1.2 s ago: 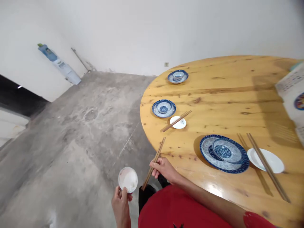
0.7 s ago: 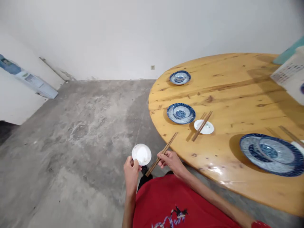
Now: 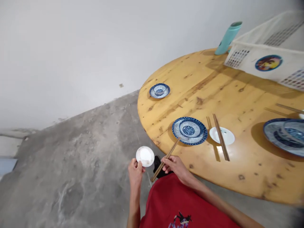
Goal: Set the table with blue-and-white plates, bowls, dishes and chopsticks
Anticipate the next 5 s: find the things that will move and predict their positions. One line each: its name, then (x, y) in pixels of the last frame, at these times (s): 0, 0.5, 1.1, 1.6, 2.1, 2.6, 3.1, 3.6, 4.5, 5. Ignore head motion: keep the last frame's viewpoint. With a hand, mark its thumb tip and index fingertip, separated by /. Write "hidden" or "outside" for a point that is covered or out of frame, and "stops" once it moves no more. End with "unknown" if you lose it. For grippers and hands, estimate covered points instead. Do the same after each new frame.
small white dish: (145, 156) (153, 116) (165, 103) stops
pair of wooden chopsticks: (165, 160) (170, 131) (161, 115) (156, 110) (158, 107) (163, 98) (164, 101) (166, 101) (166, 98) (166, 98)
left hand: (141, 162)/(140, 166) (148, 119)/(148, 120) (161, 104)/(160, 104) (162, 103)/(161, 103) (162, 101)/(161, 103) (152, 105)/(151, 110) (156, 109)/(153, 113) (156, 108)/(153, 111) (154, 104)/(152, 106) (154, 103)/(151, 105)
right hand: (161, 160)/(162, 163) (163, 130)/(164, 137) (155, 110)/(156, 118) (152, 105)/(152, 113) (154, 107)/(153, 109) (161, 102)/(161, 101) (163, 105)/(164, 107) (164, 103)/(166, 106) (169, 108)/(169, 109) (167, 109)/(168, 110)

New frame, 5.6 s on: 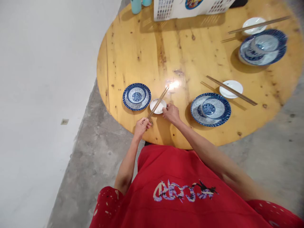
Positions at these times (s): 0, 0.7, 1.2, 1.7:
left hand: (149, 119)/(149, 123) (149, 121)/(150, 124) (148, 119)/(148, 123) (140, 117)/(139, 114)
right hand: (164, 109)/(163, 109) (171, 110)/(169, 111) (175, 115)/(175, 116) (186, 128)/(184, 129)

